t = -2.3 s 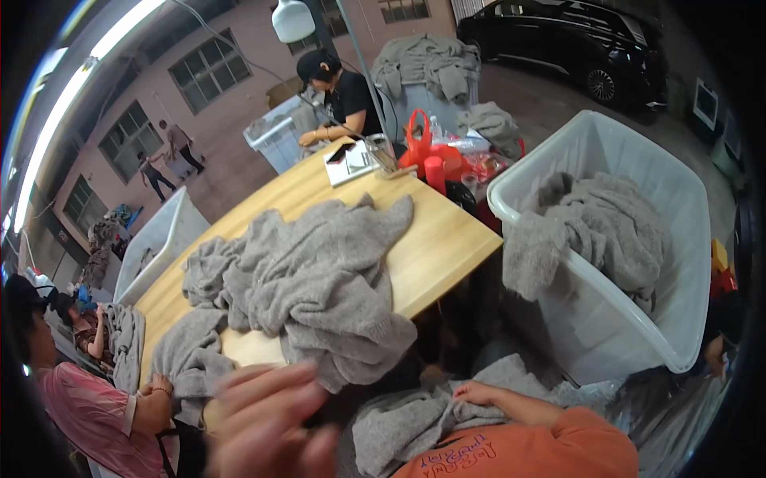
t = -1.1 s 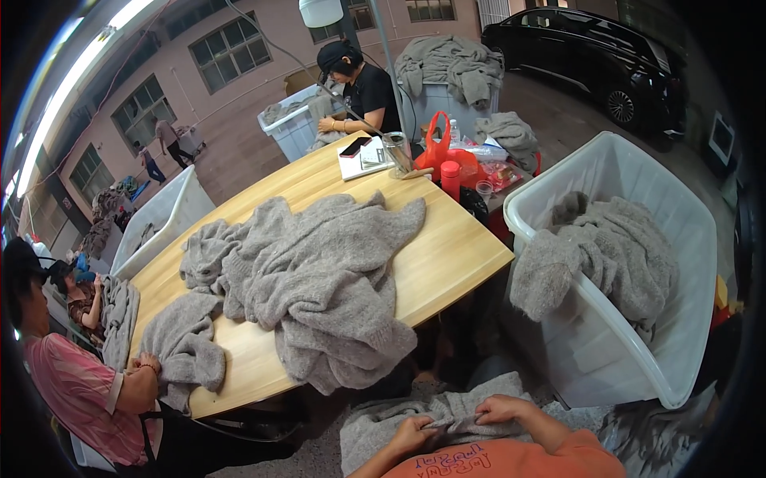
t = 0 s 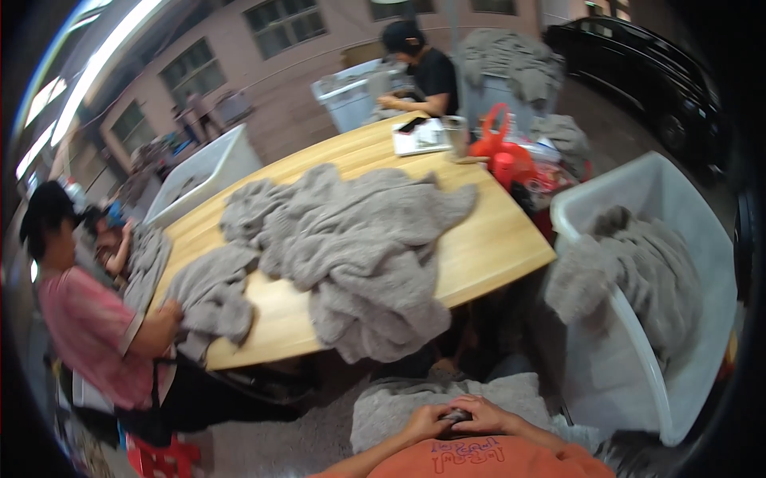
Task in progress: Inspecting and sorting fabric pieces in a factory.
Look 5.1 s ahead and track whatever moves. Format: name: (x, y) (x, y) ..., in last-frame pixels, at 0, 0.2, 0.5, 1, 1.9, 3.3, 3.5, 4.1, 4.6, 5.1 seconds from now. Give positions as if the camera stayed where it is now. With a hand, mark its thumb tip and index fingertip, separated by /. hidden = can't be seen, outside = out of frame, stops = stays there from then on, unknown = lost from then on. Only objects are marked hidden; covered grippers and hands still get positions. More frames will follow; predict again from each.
grey knit cardigan: (443, 400) (433, 407) (422, 406) (415, 405) (423, 404) (424, 401) (420, 402) (443, 394) (452, 391) (447, 388)
left hand: (450, 422)/(451, 415) (439, 429)/(437, 424) (436, 429)/(433, 426) (441, 420)/(439, 418) (442, 417)/(441, 415) (458, 409)/(455, 415) (448, 408)/(447, 414) (451, 404)/(454, 410) (453, 400)/(455, 401) (449, 402)/(451, 399)
right hand: (457, 426)/(454, 409) (445, 433)/(443, 430) (443, 428)/(439, 427) (442, 421)/(439, 422) (447, 422)/(445, 418) (461, 412)/(456, 407) (459, 421)/(455, 418) (458, 413)/(452, 408) (462, 405)/(458, 402) (457, 403)/(453, 398)

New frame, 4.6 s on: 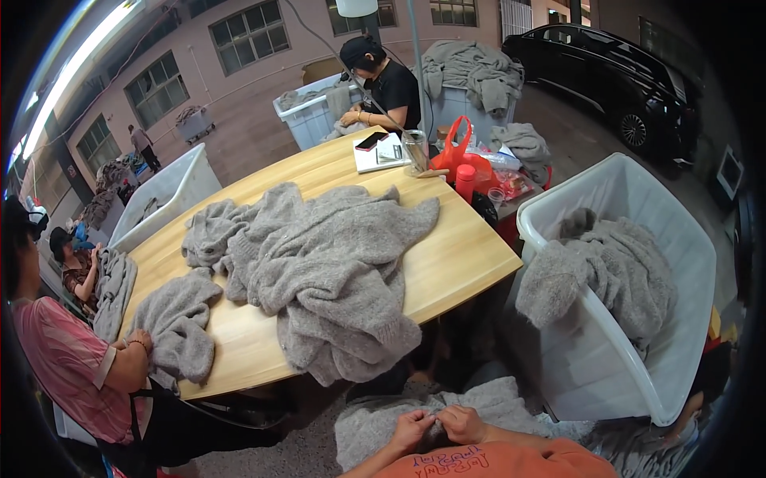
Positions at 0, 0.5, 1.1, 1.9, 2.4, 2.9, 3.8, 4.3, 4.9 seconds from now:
grey knit cardigan: (431, 409) (426, 405) (426, 408) (422, 406) (429, 405) (436, 397) (438, 390) (437, 391) (435, 400)
left hand: (433, 417)/(435, 418) (429, 419)/(431, 416) (425, 418)/(424, 417) (424, 411)/(423, 409) (437, 417)/(436, 407) (432, 416)/(438, 408) (404, 404)/(405, 407) (421, 416)/(421, 417) (427, 426)/(426, 426)
right hand: (444, 422)/(439, 419) (438, 419)/(433, 415) (432, 421)/(432, 421) (443, 416)/(439, 401) (450, 414)/(445, 402) (446, 392)/(442, 389) (471, 393)/(465, 384) (428, 418)/(426, 410) (433, 423)/(428, 420)

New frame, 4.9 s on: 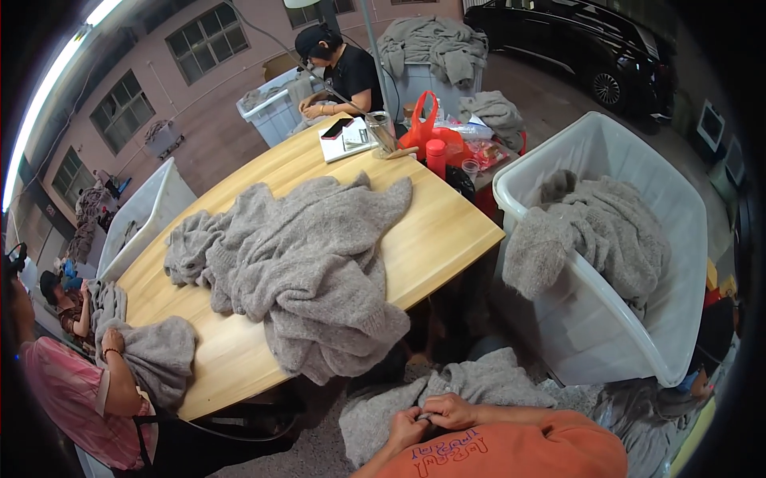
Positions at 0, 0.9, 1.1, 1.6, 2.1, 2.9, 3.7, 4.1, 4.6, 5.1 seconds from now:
grey knit cardigan: (431, 391) (438, 388) (435, 399) (424, 402) (424, 391) (432, 377) (422, 392) (432, 384) (448, 378) (435, 375)
left hand: (427, 417)/(426, 417) (430, 416)/(431, 417) (423, 418)/(424, 418) (409, 413)/(409, 414) (406, 403)/(403, 403) (406, 396)/(404, 391) (422, 405)/(424, 409) (426, 402)/(427, 401) (432, 401)/(432, 399) (426, 394)/(427, 394)
right hand: (432, 415)/(426, 412) (434, 412)/(432, 409) (458, 412)/(457, 406) (471, 416)/(474, 410) (478, 389)/(466, 384) (475, 379)/(466, 373) (435, 412)/(433, 412) (434, 401)/(430, 398) (447, 399)/(439, 396) (438, 396)/(434, 397)

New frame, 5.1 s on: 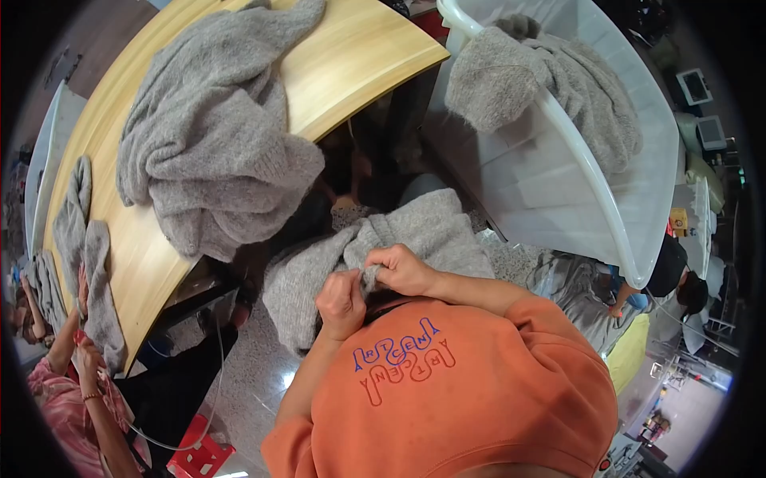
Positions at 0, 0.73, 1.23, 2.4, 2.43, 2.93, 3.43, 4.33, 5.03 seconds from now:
grey knit cardigan: (365, 245) (429, 222) (412, 228) (339, 296) (337, 293) (351, 291) (344, 289) (327, 294) (346, 262)
left hand: (356, 276)/(358, 276) (376, 271)/(379, 265) (341, 282)/(346, 273) (357, 323)/(360, 328) (359, 324)/(361, 328) (321, 306)/(325, 307) (335, 301)/(331, 303) (354, 315)/(356, 313) (353, 297)/(351, 296)
right hand: (374, 276)/(368, 279) (385, 269)/(389, 266) (408, 256)/(402, 244) (361, 321)/(359, 319) (361, 321)/(359, 319) (431, 284)/(414, 269) (422, 305)/(406, 303) (370, 321)/(356, 323) (372, 294)/(368, 290)

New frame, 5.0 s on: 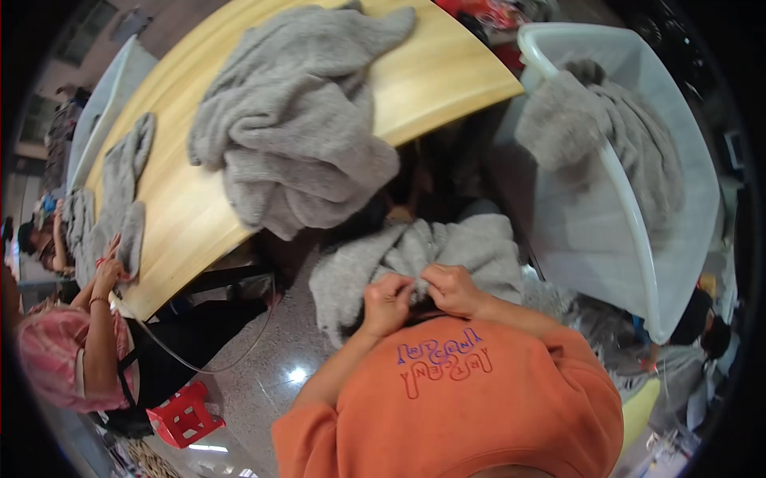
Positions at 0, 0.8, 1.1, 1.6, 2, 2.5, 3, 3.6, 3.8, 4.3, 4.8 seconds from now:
grey knit cardigan: (413, 253) (417, 252) (421, 251) (413, 250) (402, 251) (405, 251) (415, 262) (454, 240) (473, 196) (697, 112) (646, 159)
left hand: (412, 286)/(411, 284) (412, 273)/(416, 269) (410, 274)/(413, 266) (390, 268)/(396, 258) (383, 265)/(385, 265) (411, 280)/(411, 281) (388, 312)/(387, 299) (455, 247)/(460, 246) (551, 164)/(532, 148) (714, 187)/(725, 161) (403, 67)/(395, 11)
right hand: (430, 286)/(427, 282) (430, 273)/(430, 265) (432, 281)/(427, 272) (440, 265)/(437, 254) (438, 256)/(433, 247) (414, 265)/(413, 267) (491, 259)/(492, 236) (508, 279)/(505, 262) (581, 272)/(599, 244) (563, 287)/(559, 275) (515, 308)/(514, 300)

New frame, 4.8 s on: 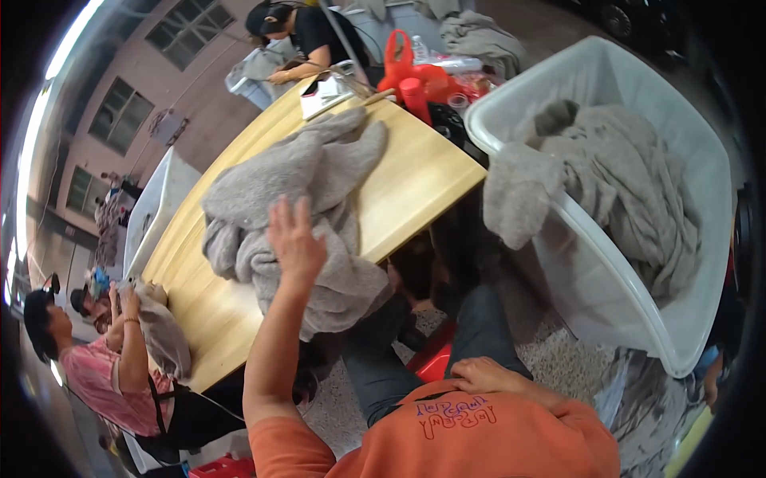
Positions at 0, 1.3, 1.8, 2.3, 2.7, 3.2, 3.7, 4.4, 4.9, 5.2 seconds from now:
grey knit cardigan: (273, 185) (258, 235) (185, 272) outside (422, 365) (403, 355) (396, 345) (389, 342) stops
left hand: (320, 234)/(299, 202) (269, 308)/(253, 301) (56, 187)/(55, 193) (122, 462)/(115, 459) (372, 360)/(371, 361) (371, 376)/(363, 367) (371, 348)/(371, 346) (383, 358)/(385, 354) stops
right hand: (455, 384)/(458, 377) (361, 329)/(355, 320) (589, 352)/(608, 305) (586, 422)/(588, 409) (477, 367)/(472, 358) (435, 351)/(428, 339) (407, 367)/(397, 361) (392, 356)/(388, 351) (394, 365)/(387, 360) (391, 359)/(383, 356)

